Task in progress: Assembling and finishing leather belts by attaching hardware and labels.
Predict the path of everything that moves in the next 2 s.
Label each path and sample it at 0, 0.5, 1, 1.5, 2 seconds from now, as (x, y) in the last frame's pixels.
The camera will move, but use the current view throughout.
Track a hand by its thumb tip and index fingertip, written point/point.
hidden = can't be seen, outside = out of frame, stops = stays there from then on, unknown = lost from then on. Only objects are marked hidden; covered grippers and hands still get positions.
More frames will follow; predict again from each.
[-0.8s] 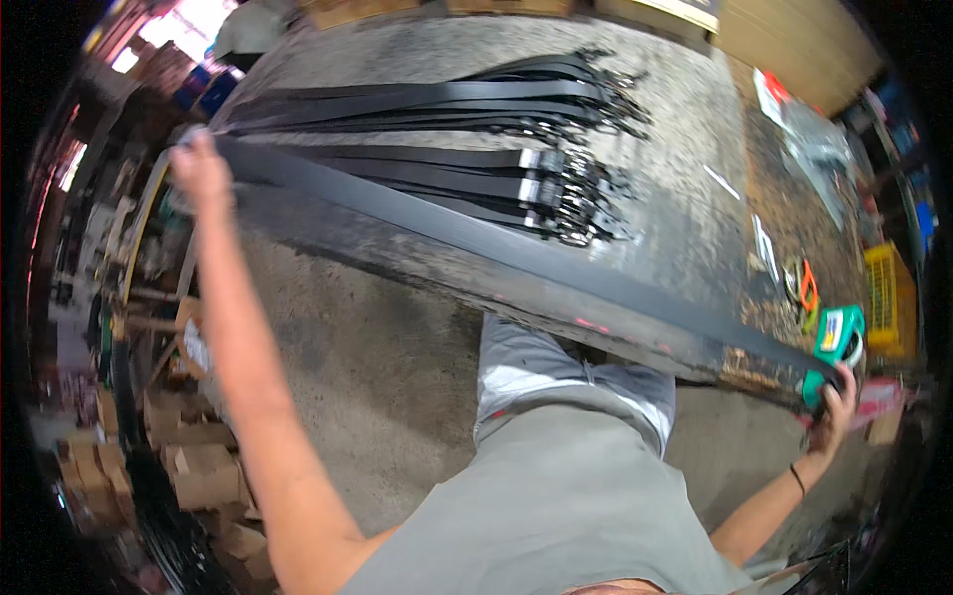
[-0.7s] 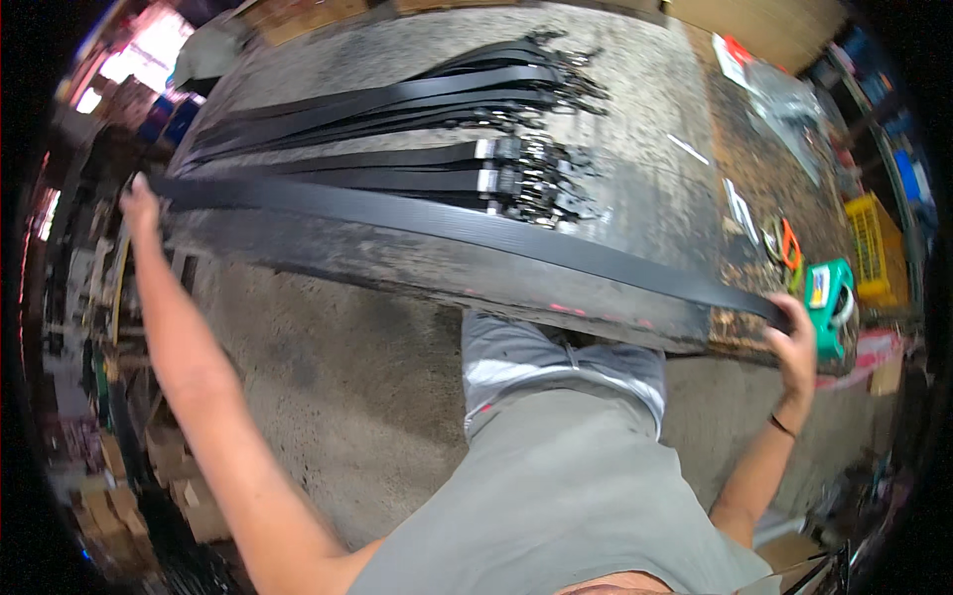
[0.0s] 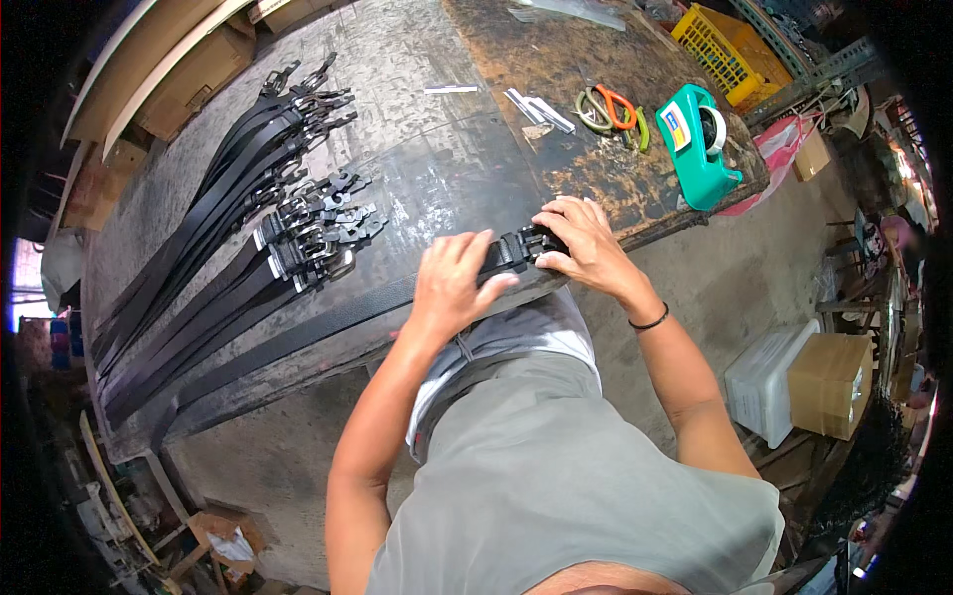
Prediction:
black belt with metal buckle: (340, 318) (314, 326) (291, 334) (355, 281) (304, 336)
left hand: (505, 276)/(490, 237) (527, 267)/(515, 230) (508, 274)/(498, 234) (266, 366)/(253, 341) (193, 451)/(184, 422)
right hand: (546, 262)/(541, 219) (548, 249)/(543, 212) (558, 237)/(551, 201) (711, 150)/(714, 113) (723, 125)/(725, 113)

